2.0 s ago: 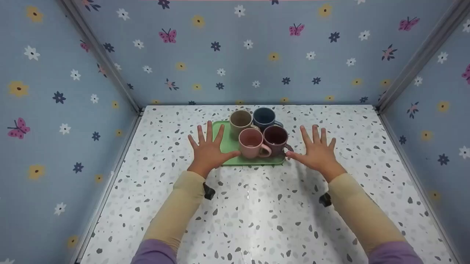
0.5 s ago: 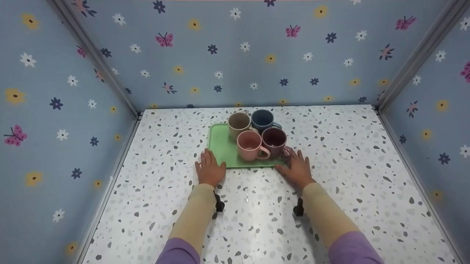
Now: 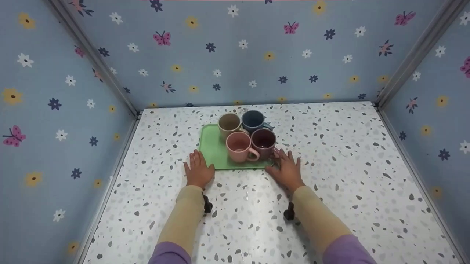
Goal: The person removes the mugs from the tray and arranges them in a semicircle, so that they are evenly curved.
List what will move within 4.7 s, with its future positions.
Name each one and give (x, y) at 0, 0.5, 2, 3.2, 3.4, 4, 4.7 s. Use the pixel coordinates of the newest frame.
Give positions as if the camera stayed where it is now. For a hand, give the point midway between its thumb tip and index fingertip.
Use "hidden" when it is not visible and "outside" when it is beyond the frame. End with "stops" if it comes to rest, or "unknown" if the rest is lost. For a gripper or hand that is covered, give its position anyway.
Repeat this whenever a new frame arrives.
green tray: (236, 146) (216, 151) (205, 155) stops
blue mug: (253, 122) (232, 127) (220, 130) stops
dark purple mug: (263, 144) (242, 148) (230, 151) stops
pink mug: (239, 147) (216, 152) (205, 155) stops
beige mug: (229, 126) (208, 131) (196, 135) stops
left hand: (200, 153) (180, 160) (183, 166) stops
right hand: (264, 155) (245, 161) (237, 163) (240, 134) (236, 132) (231, 131) (232, 129)

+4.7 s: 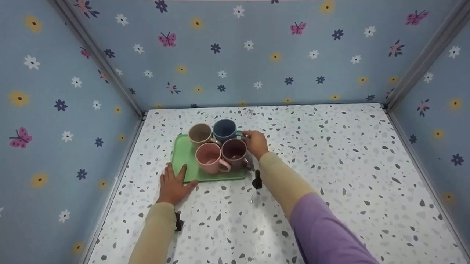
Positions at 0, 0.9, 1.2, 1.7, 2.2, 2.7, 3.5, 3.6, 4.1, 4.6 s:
blue mug: (225, 131) (236, 124) (247, 124) (266, 120) (288, 120) (306, 124) (312, 135) stops
right hand: (236, 131) (248, 123) (259, 120) (280, 117) (303, 117) (320, 121) (326, 132) (326, 133) (326, 131) (327, 124)

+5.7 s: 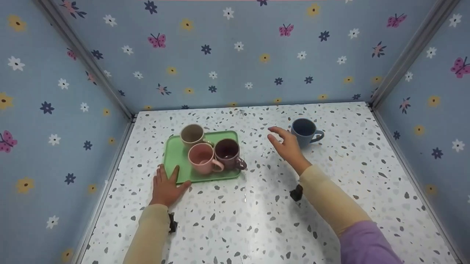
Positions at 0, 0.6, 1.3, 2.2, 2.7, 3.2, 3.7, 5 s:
dark purple mug: (227, 153) (227, 153) (227, 153) (227, 154) (230, 155) (244, 152) (272, 148) (316, 151)
right hand: (263, 129) (242, 151) (234, 159) (237, 156) (241, 153) (255, 149) (283, 146) (328, 148)

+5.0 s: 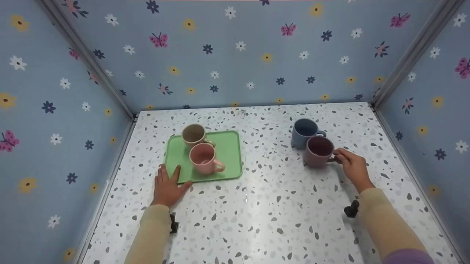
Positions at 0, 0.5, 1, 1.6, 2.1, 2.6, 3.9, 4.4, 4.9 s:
right hand: (330, 148) (336, 145) (337, 142) (338, 142) (339, 140) (339, 140) (309, 121) (260, 133) (221, 152)

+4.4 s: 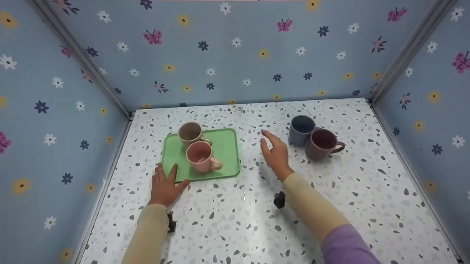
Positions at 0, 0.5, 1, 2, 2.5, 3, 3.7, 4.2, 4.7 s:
pink mug: (200, 156) (200, 156) (200, 156) (199, 159) (221, 156) (248, 154) (284, 157) (307, 161) (321, 165)
right hand: (257, 131) (218, 150) (207, 158) (210, 155) (231, 150) (258, 148) (295, 152) (318, 156) (333, 159)

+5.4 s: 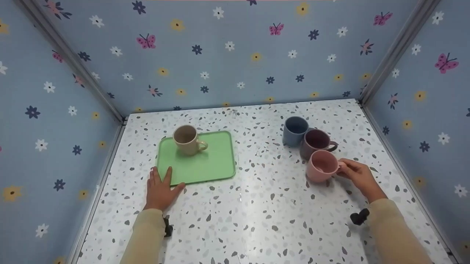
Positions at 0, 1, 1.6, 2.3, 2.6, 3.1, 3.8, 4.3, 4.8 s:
beige mug: (186, 139) (186, 139) (186, 139) (189, 140) (190, 140) (189, 140) (189, 141) (190, 140) (195, 144)
right hand: (333, 160) (337, 149) (317, 114) (260, 121) (242, 125) (214, 136) (201, 144) (199, 147) (206, 147)

